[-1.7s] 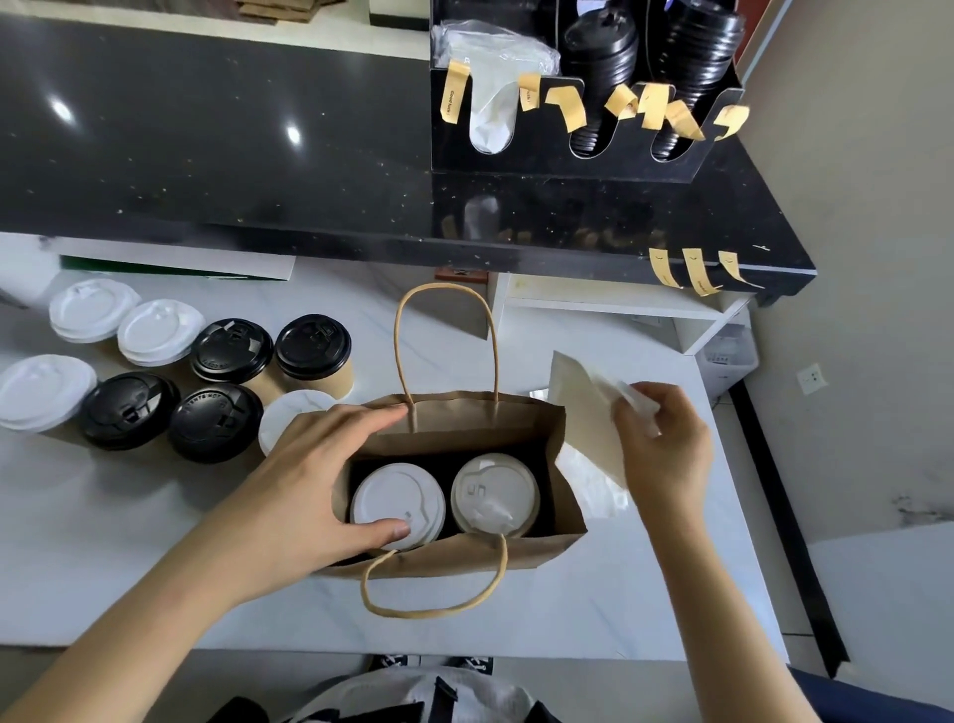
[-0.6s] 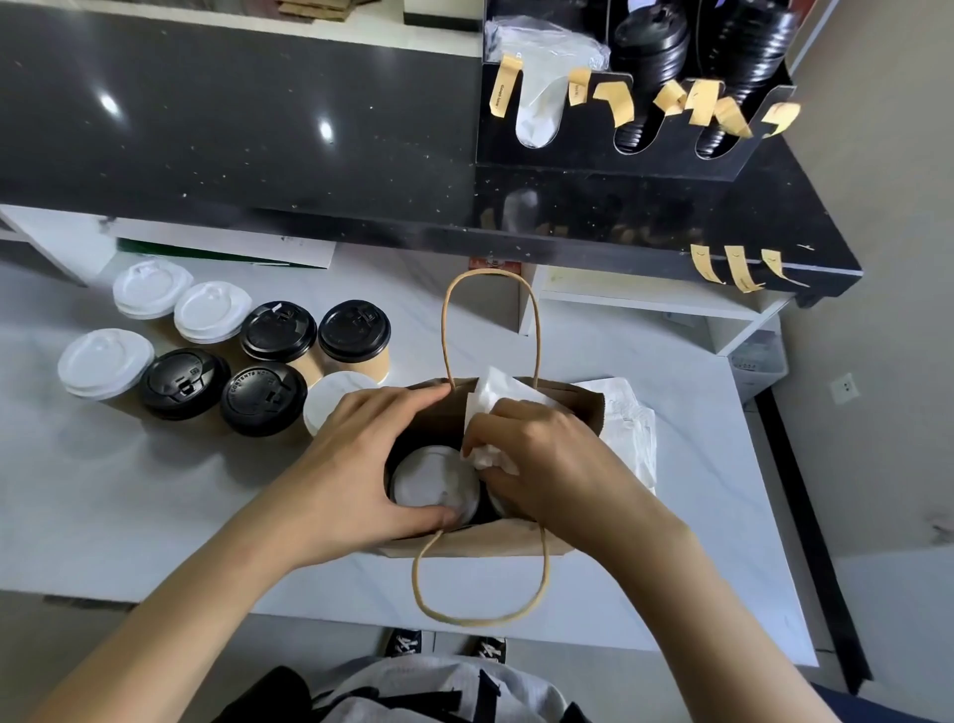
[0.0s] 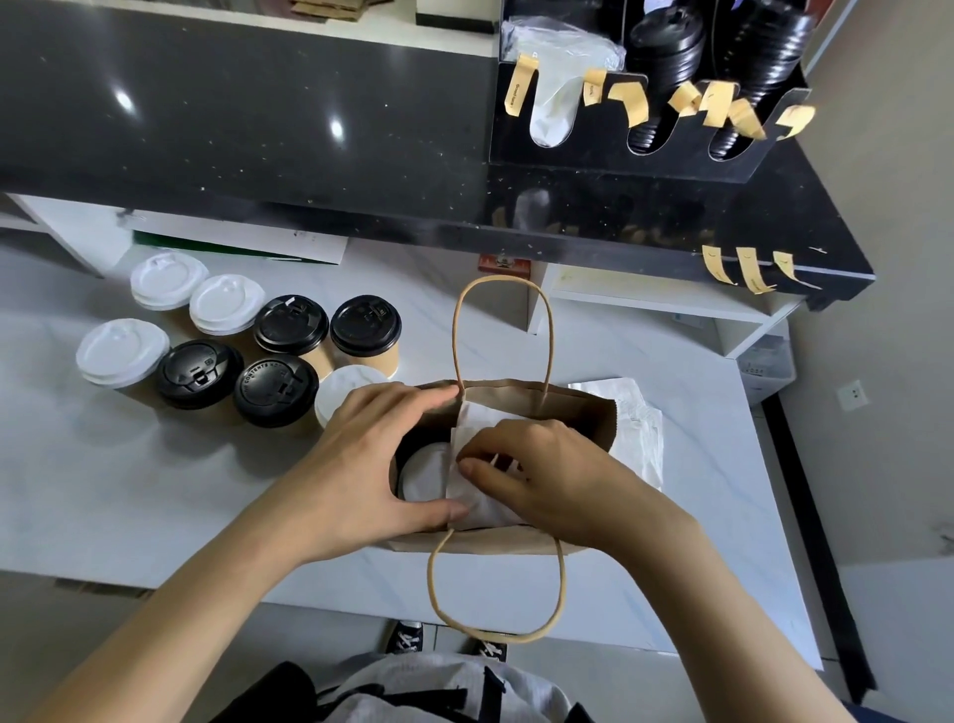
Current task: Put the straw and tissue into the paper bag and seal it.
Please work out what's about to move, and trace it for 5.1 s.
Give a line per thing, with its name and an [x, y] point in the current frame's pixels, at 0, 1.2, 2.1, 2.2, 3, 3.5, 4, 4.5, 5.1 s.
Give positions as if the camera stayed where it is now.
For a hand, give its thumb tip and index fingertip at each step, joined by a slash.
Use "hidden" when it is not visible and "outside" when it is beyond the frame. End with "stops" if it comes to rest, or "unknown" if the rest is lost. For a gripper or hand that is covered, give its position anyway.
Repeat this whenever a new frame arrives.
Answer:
brown paper bag: [499, 467] [495, 485] [488, 499] [489, 498] [500, 509] [518, 504] [525, 498] stops
white tissue: [477, 462] [498, 460] [498, 460] [498, 460] hidden hidden hidden hidden hidden
tan sealing sticker: [715, 265] [715, 265] [715, 265] [715, 265] [715, 265] [715, 265] [715, 265] [716, 249] [740, 217]
left hand: [463, 514]/[459, 387] [406, 542]/[398, 469] [404, 496]/[427, 432] [404, 487]/[423, 435] [541, 468]/[536, 453] [541, 473]/[551, 454] [546, 474]/[555, 451] [550, 469]/[557, 451] [540, 470]/[550, 453]
right hand: [461, 465]/[469, 479] [622, 509]/[592, 476] [586, 494]/[589, 413] [584, 485]/[583, 434] [574, 479]/[578, 463] [598, 450]/[602, 438] [716, 301]/[745, 265] [742, 256]/[738, 254] [775, 216]/[764, 222]

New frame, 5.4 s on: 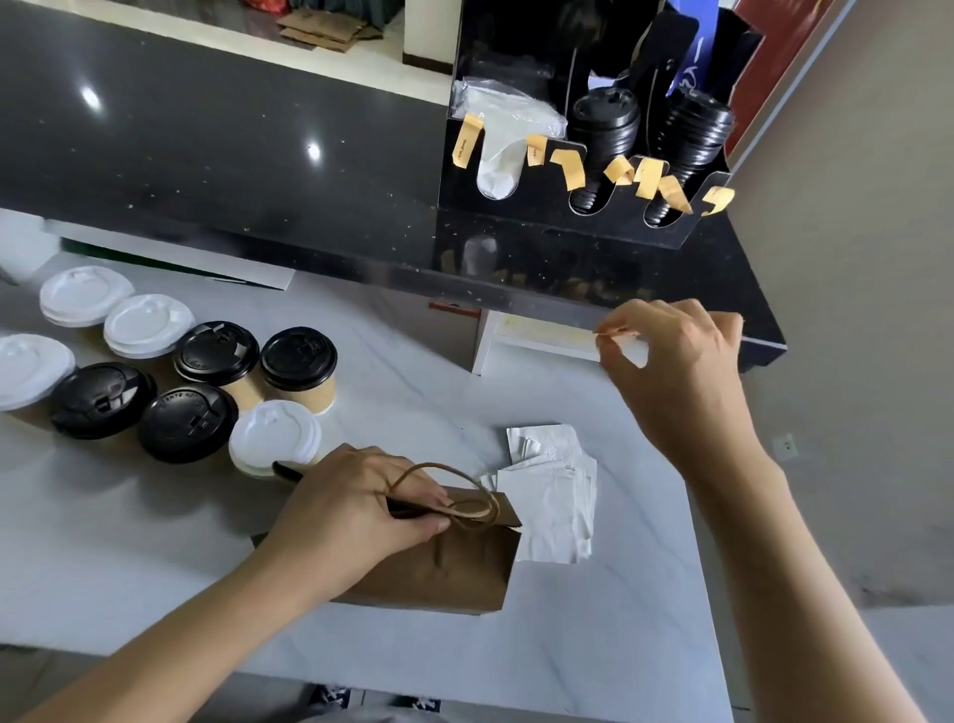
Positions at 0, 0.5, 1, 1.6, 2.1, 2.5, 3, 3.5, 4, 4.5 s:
brown paper bag: [425, 559] [416, 571] stops
tan sealing sticker: [611, 334] [499, 498] [481, 515] [476, 517] [510, 513] [492, 514] [478, 514] [469, 516] [498, 546] [497, 543]
right hand: [613, 342]/[610, 339] [516, 500]/[508, 502] [509, 526]/[502, 534] [498, 538]/[499, 550] [502, 511]/[499, 518] [513, 502]/[508, 520] [489, 505]/[491, 512] [498, 508]/[492, 513] [497, 513]/[497, 513] [487, 548]/[486, 519]

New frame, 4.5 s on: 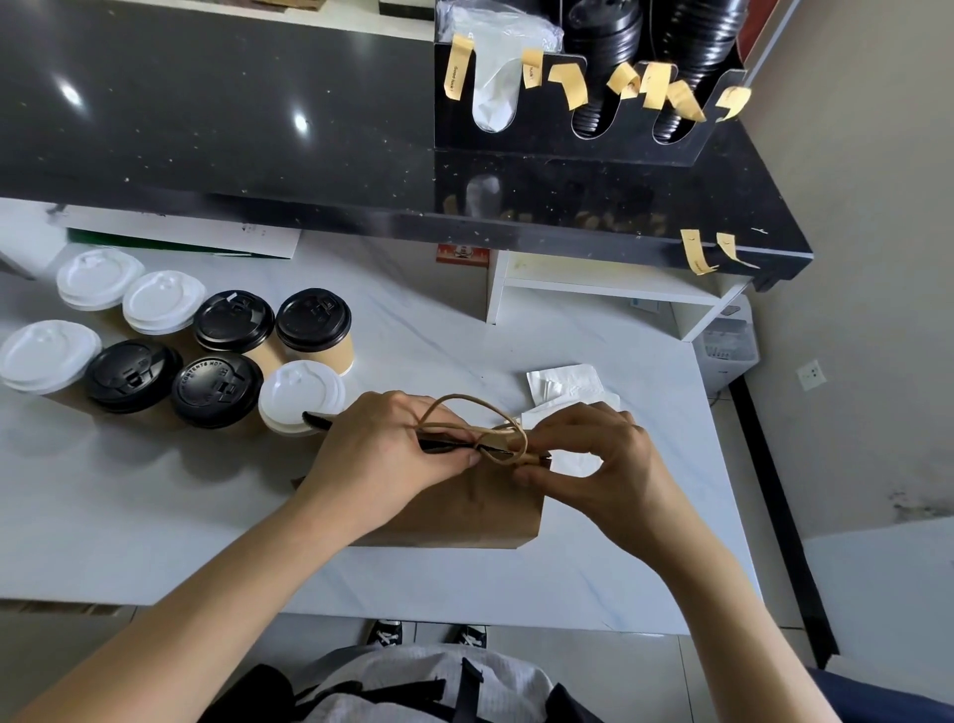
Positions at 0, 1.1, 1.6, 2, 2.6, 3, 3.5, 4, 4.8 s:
brown paper bag: [450, 501] [448, 498] [430, 487] [432, 482] [434, 476] [445, 473] [451, 473] [448, 473] [439, 483]
tan sealing sticker: [529, 464] [530, 455] [529, 451] [535, 449] [548, 456] stops
tan sealing sticker: [695, 252] [695, 252] [695, 252] [695, 252] [695, 252] [695, 252] [692, 235] [686, 200] [355, 336]
left hand: [477, 452]/[481, 437] [479, 456]/[482, 433] [354, 498]/[373, 420] [354, 467]/[361, 429] [349, 458]/[351, 430] [358, 452]/[359, 423] [368, 448]/[367, 420] [359, 452]/[369, 419] [356, 452]/[350, 398]
right hand: [519, 474]/[516, 447] [520, 465]/[518, 444] [525, 464]/[523, 446] [530, 462]/[528, 446] [625, 358]/[629, 342] [715, 286]/[717, 254] [727, 238]/[717, 243] [733, 183]/[722, 187] [373, 315]/[371, 331]

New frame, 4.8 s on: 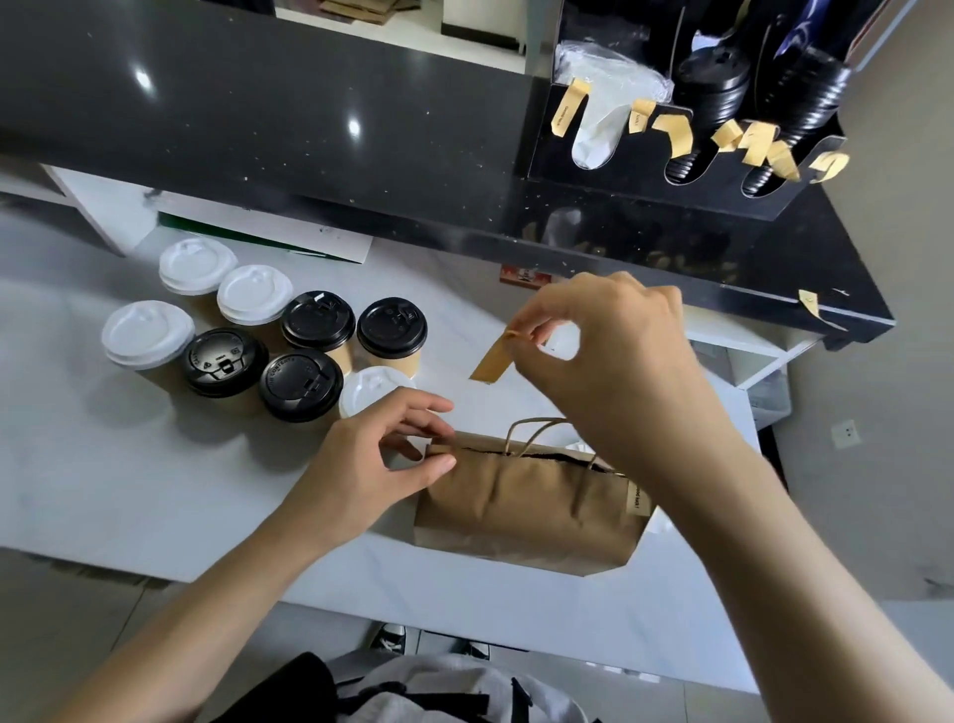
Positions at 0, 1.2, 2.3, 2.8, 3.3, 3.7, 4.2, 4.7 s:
brown paper bag: [529, 507] [473, 513] [462, 520] [529, 507] [533, 506] stops
tan sealing sticker: [493, 359] [454, 447] [462, 460] [459, 464] [462, 456] stops
left hand: [448, 465]/[449, 412] [448, 460]/[463, 443] [463, 455]/[474, 441] [466, 456]/[475, 440] [471, 483]/[463, 406] [456, 559]/[430, 417] [445, 541]/[432, 422] [449, 540]/[434, 424]
right hand: [508, 340]/[508, 356] [474, 460]/[471, 464] [464, 472]/[478, 481] [654, 387]/[615, 377] [694, 469]/[658, 436] [593, 541]/[629, 460] [560, 568]/[603, 481] [620, 517]/[619, 456]

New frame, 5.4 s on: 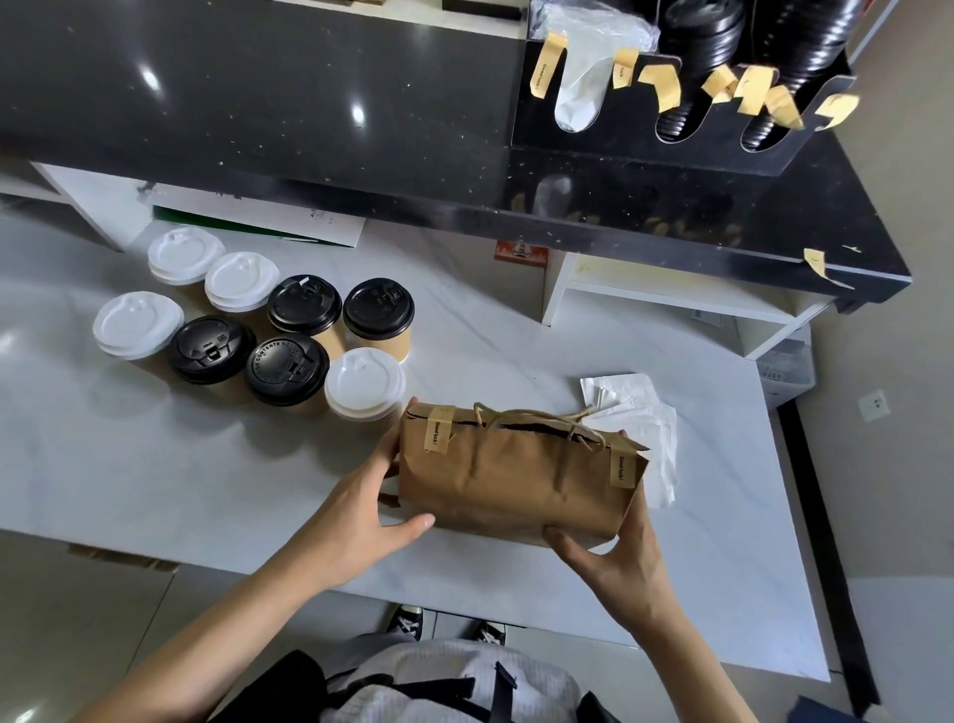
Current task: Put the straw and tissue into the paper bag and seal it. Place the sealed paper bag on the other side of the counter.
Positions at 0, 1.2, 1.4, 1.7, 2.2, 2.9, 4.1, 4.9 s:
brown paper bag: [517, 477] [398, 373] [325, 383] [213, 435] outside outside outside outside
tan sealing sticker: [623, 467] [518, 258] [432, 245] [289, 266] outside outside outside outside
tan sealing sticker: [438, 429] [303, 246] [204, 261] [33, 339] outside outside outside hidden
left hand: [431, 517]/[415, 410] [342, 459]/[249, 312] [285, 476]/[157, 335] [197, 545]/[1, 434] outside unknown
right hand: [545, 530]/[601, 447] [468, 417]/[555, 311] [410, 413]/[487, 288] [315, 440]/[363, 299] [41, 557]/[56, 380] outside outside outside

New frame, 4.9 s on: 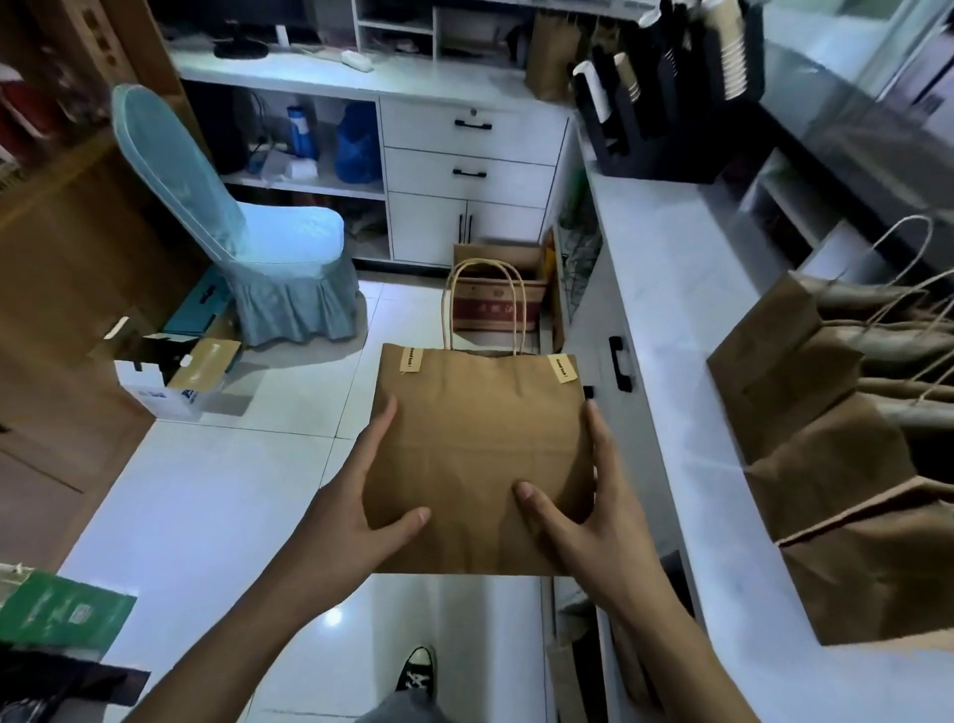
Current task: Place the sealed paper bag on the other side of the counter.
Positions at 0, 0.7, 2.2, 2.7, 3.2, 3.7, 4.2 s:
brown paper bag: [477, 459] [456, 296] [577, 145] [595, 136] [684, 98] [768, 70] [855, 45]
tan sealing sticker: [562, 367] [518, 230] [633, 110] [654, 103] [749, 60] [845, 20] outside
tan sealing sticker: [411, 359] [408, 224] [563, 95] [589, 89] [681, 48] [764, 19] outside
left hand: [433, 507]/[393, 394] [423, 329]/[400, 244] [545, 164]/[551, 104] [569, 138]/[580, 92] [647, 98]/[655, 43] [724, 83]/[744, 26] [803, 69]/[833, 3]
right hand: [521, 489]/[598, 396] [489, 309]/[545, 252] [598, 158]/[644, 137] [624, 146]/[663, 132] [715, 107]/[754, 101] [823, 65]/[854, 63] [918, 52]/[937, 49]

